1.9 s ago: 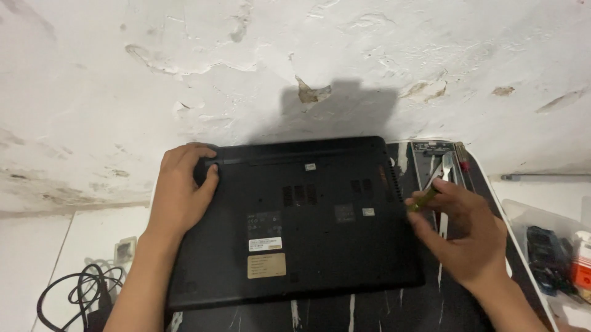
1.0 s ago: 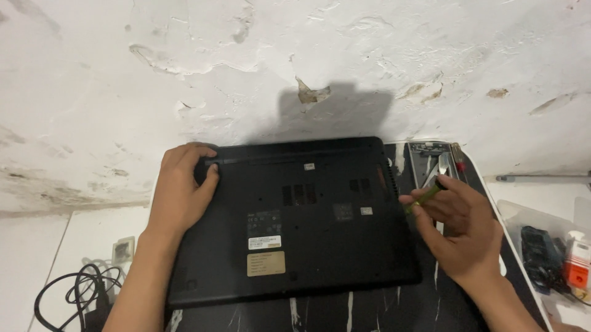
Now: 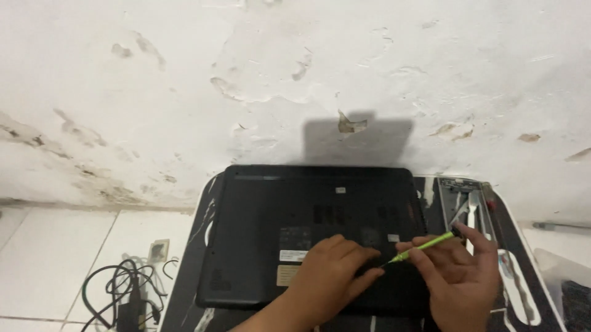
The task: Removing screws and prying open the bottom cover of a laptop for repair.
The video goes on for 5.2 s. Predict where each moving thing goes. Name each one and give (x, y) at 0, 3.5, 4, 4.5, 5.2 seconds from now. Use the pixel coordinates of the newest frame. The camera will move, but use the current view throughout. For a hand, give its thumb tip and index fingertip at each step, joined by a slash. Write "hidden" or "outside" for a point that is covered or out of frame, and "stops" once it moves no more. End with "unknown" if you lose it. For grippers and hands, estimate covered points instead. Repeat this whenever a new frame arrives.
black laptop: (314, 238) (345, 209) (342, 211) (352, 216) (338, 226)
green screwdriver: (421, 247) hidden hidden hidden (534, 231)
left hand: (383, 273)/(380, 256) (199, 182)/(176, 159) (183, 184)/(180, 157) (179, 178)/(177, 161) (177, 182)/(172, 162)

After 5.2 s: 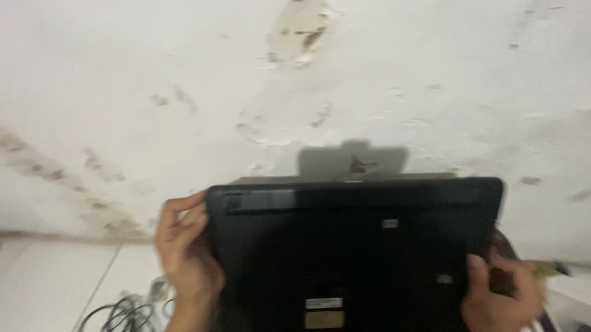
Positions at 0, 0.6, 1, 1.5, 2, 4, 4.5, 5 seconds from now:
black laptop: (351, 263) (334, 253) (333, 251) (344, 258) (350, 256) (343, 256) (344, 258) (351, 267)
left hand: (205, 220)/(200, 200) (201, 215)/(195, 202) (202, 218)/(194, 202) (202, 220)/(194, 202) (206, 216)/(198, 201) (217, 207)/(215, 193) (219, 208)/(218, 195) (226, 214)/(225, 202)

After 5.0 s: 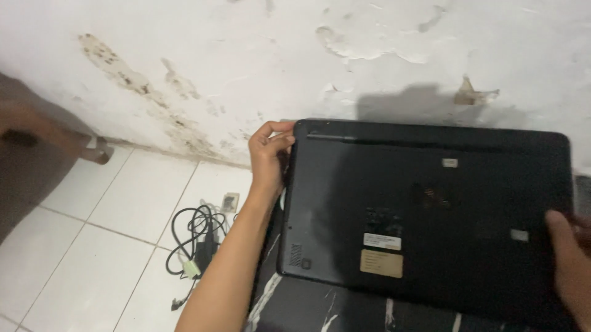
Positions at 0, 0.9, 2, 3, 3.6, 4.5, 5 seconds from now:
black laptop: (425, 217) (419, 234) (411, 247) (402, 248) (403, 244) (403, 250) (403, 251)
left hand: (294, 142)/(293, 129) (331, 135)/(321, 143) (328, 136)/(320, 154) (325, 137)/(319, 145) (315, 132)/(309, 146) (353, 164)/(347, 151) (362, 168)/(342, 151)
right hand: (554, 212)/(567, 214) (528, 224)/(567, 258) (532, 243)/(573, 258) (567, 268)/(571, 292) outside (541, 313)/(568, 322) (542, 314)/outside

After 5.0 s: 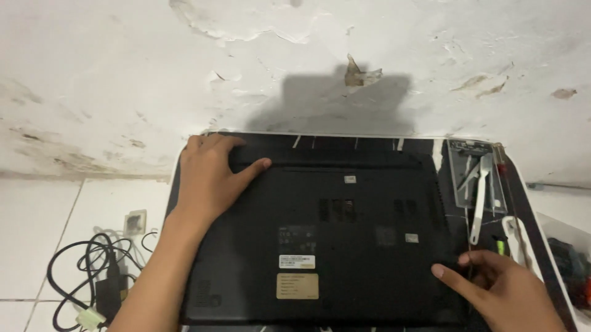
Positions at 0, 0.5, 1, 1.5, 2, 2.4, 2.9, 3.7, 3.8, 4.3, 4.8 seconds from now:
black laptop: (321, 238) (325, 236) (325, 237) (323, 233) (328, 236) (330, 231) (329, 228) (339, 222) (341, 216) (343, 207) (347, 200)
green screwdriver: (501, 249) (394, 141) (390, 137) (456, 190) (498, 278) (508, 280) (499, 286) (558, 284) (590, 286) outside outside
left hand: (266, 162)/(243, 146) (288, 162)/(264, 145) (286, 161)/(262, 145) (251, 215)/(234, 175) outside/(254, 276) outside/(255, 273) (256, 327)/(261, 270) (248, 316)/(242, 268) (244, 304)/(238, 259) (227, 266)/(235, 212) (223, 252)/(234, 198)
right hand: (437, 267)/(461, 278) (360, 175)/(368, 141) (352, 164)/(366, 148) (412, 218)/(422, 204) (437, 327)/(447, 264) (442, 320)/(455, 260) (442, 326)/(462, 295) (477, 289)/(512, 273) (489, 280)/(531, 269) (516, 251)/(551, 255) (488, 256)/(557, 247)

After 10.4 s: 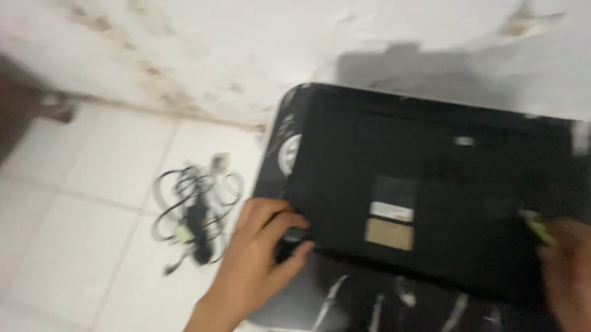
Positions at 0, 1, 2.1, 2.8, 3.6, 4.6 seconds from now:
black laptop: (429, 194) (403, 186) stops
green screwdriver: (541, 231) (508, 245) (508, 245) hidden hidden hidden
metal tweezers: hidden hidden (532, 150) (367, 213) (353, 221) (350, 222)
left hand: (310, 244)/(306, 224) (300, 226)/(301, 226) (304, 240)/(301, 209) (297, 220)/(298, 202) (300, 220)/(310, 168) (302, 222)/(311, 170)
right hand: (543, 252)/(552, 219) outside (503, 198)/(500, 202) (336, 224)/(337, 220) (332, 232)/(331, 230) (326, 234)/(319, 228)

